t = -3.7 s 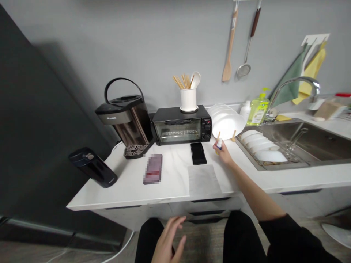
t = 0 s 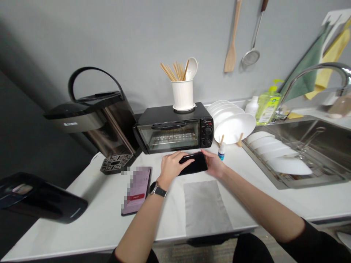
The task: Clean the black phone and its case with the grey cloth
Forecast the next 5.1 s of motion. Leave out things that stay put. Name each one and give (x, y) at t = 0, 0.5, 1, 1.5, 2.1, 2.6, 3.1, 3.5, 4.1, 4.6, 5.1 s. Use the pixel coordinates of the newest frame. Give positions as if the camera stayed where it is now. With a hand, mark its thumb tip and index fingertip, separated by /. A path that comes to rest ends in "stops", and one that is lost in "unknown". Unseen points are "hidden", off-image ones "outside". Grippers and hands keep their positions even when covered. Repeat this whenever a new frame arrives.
black phone: (191, 163) (187, 157) (187, 158) (187, 158) (189, 157) (172, 157) (182, 160) (192, 165) (192, 167) (192, 168) (204, 167)
translucent black phone case: hidden (189, 160) (189, 161) (189, 161) (193, 158) (190, 163) (213, 175) (210, 175) (209, 174) stops
left hand: (193, 159)/(188, 156) (186, 150)/(183, 151) (184, 148)/(182, 155) (183, 149)/(183, 156) (196, 162)/(190, 143) (164, 143)/(174, 139) (192, 155)/(188, 146) (197, 171)/(194, 155) (200, 172)/(201, 158) (200, 173)/(202, 163) (194, 158)/(198, 151)
right hand: (199, 150)/(194, 155) (198, 148)/(191, 148) (198, 148)/(193, 150) (199, 149)/(193, 148) (199, 148)/(194, 142) (200, 146)/(196, 143) (199, 148)/(196, 151) (200, 147)/(197, 151) unknown

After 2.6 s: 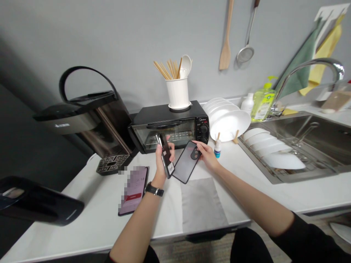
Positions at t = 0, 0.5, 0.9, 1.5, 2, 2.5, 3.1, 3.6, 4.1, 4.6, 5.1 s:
black phone: (166, 156) (177, 159) (187, 163) (187, 165) (188, 166) (171, 168) stops
translucent black phone case: (186, 161) (209, 172) (206, 172) (205, 172) (203, 171) (202, 172) (191, 163) (181, 156) stops
grey cloth: (203, 203) (203, 203) (203, 203) (203, 203) (203, 203) (203, 203) (203, 203) (203, 203) (203, 203) (199, 196) (196, 159)
left hand: (159, 143)/(170, 137) (188, 153)/(184, 144) (194, 169)/(191, 154) (196, 170)/(198, 157) (197, 171)/(198, 161) (190, 156)/(194, 150) (192, 161)/(195, 149) (181, 155)/(187, 143) (180, 151)/(186, 143) (178, 147)/(185, 143) (175, 144)/(186, 142)
right hand: (196, 144)/(192, 142) (195, 146)/(192, 149) (196, 146)/(193, 149) unknown

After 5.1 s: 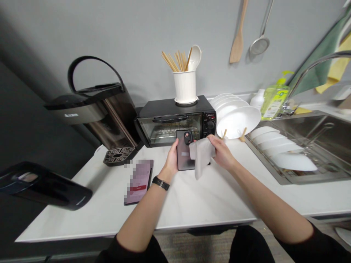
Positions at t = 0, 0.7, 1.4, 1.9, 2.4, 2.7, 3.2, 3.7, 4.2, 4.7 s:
translucent black phone case: (185, 150) (181, 149) (177, 147) (193, 157) (189, 152) (187, 149) (195, 161) (188, 148) (195, 160) (185, 146)
grey cloth: (202, 154) (198, 143) (190, 153) (194, 144) (195, 143) (187, 159) (192, 146) (187, 155) (193, 148) (184, 161)
right hand: (209, 137)/(208, 143) (195, 156)/(190, 146) (193, 162)/(190, 165) (196, 155)/(190, 149) (195, 157)/(190, 150) (191, 168)/(188, 170) (195, 155)/(190, 146) (191, 166)/(184, 163) (192, 158)/(190, 144) (190, 169)/(182, 166)

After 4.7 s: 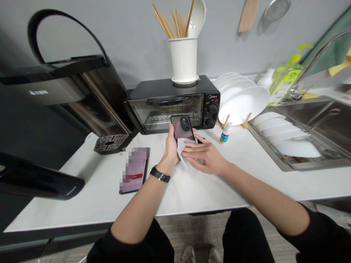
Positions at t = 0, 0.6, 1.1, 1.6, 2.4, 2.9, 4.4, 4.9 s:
translucent black phone case: (183, 133) (189, 137) (196, 152) (173, 131) (191, 140) (167, 128) (175, 131) (196, 154)
grey cloth: (183, 149) (190, 138) (193, 137) (185, 141) (191, 141) (182, 149) (187, 141) (195, 138)
left hand: (172, 123)/(190, 124) (180, 124)/(196, 126) (188, 128)/(201, 129) (159, 125)/(178, 120) (181, 127)/(196, 128) (151, 123)/(172, 119) (162, 121)/(180, 118) (190, 130)/(201, 129)
right hand: (189, 157)/(181, 153) (189, 148)/(188, 132) (188, 152)/(187, 134) (187, 155)/(181, 141) (186, 159)/(183, 137) (183, 163)/(179, 140) (188, 150)/(183, 144) (185, 152)/(191, 148)

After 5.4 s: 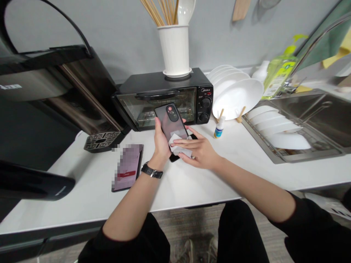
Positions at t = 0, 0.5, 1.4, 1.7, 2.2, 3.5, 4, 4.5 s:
translucent black phone case: (172, 128) (183, 136) (170, 127) (178, 128) hidden (186, 137) (165, 128) (190, 152)
grey cloth: (179, 145) (188, 135) (181, 144) (185, 135) (188, 137) (185, 139) (182, 140) (189, 133)
left hand: (156, 117)/(175, 111) (175, 121)/(190, 118) (154, 117)/(174, 115) (169, 118)/(186, 117) unknown
right hand: (179, 156)/(174, 155) (182, 143)/(186, 146) (179, 153)/(180, 157) (177, 151)/(185, 149) (178, 151)/(184, 145) (176, 157)/(183, 151) (177, 152)/(183, 153) (178, 153)/(183, 142)

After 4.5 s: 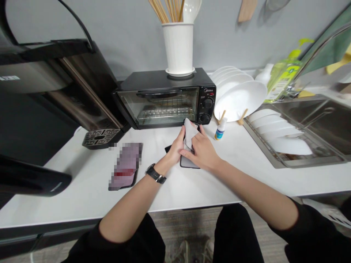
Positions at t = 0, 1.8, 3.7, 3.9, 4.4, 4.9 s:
translucent black phone case: (190, 152) (185, 132) (189, 147) (180, 130) (161, 125) (169, 126)
grey cloth: (190, 133) (186, 139) (188, 138) (183, 144) stops
left hand: (184, 124)/(193, 122) (176, 121)/(189, 126) (182, 123)/(193, 123) (168, 118)/(186, 122) (146, 118)/(169, 118) (159, 122)/(175, 121)
right hand: (178, 153)/(183, 142) (176, 160)/(176, 137) (179, 152)/(185, 146) (178, 158)/(188, 158) (178, 152)/(188, 159) (174, 159)/(181, 156)

